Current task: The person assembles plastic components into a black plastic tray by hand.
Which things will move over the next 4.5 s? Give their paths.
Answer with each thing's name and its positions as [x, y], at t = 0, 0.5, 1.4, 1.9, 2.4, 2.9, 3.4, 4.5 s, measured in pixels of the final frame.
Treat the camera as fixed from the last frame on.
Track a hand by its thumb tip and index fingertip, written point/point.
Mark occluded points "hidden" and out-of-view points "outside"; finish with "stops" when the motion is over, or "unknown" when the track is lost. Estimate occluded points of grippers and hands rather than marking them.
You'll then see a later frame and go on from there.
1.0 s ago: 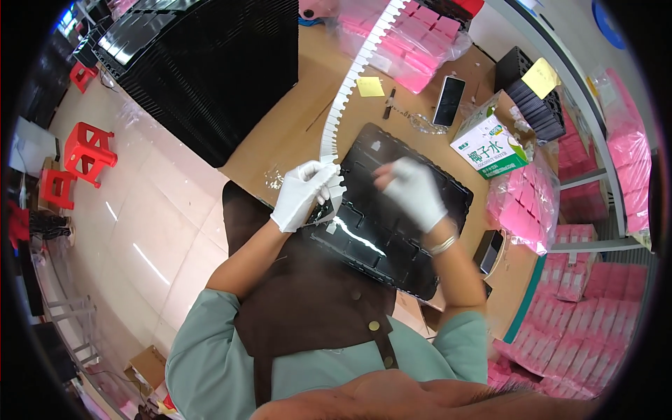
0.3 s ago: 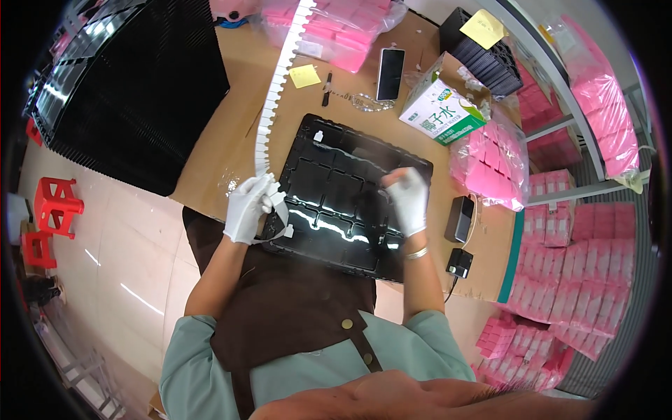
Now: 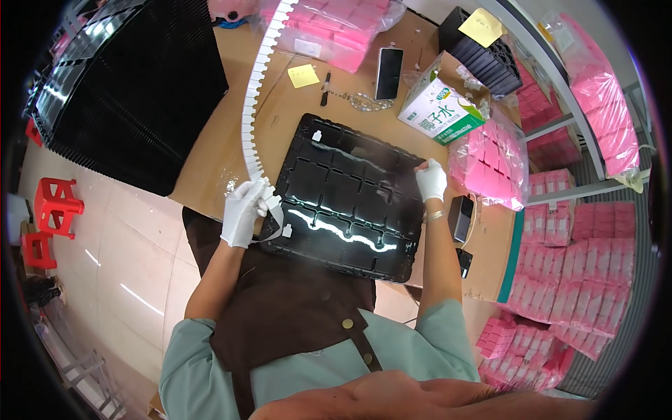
long strip of white plastic tabs: [252, 100] [276, 106] [254, 117] [259, 121] [262, 125] [263, 127] [258, 125] [238, 129]
left hand: [260, 181]/[267, 185] [288, 191]/[292, 197] [276, 198]/[279, 201] [282, 208]/[279, 210] [282, 208]/[279, 211] [282, 207]/[279, 212] [279, 205]/[277, 209] [232, 191]/[232, 183]
right hand: [419, 168]/[425, 170] [346, 182]/[348, 178] [405, 259]/[405, 258] [402, 267]/[403, 264] [406, 263]/[405, 258] [398, 261]/[402, 256] [402, 267]/[404, 264] [300, 226]/[302, 226]

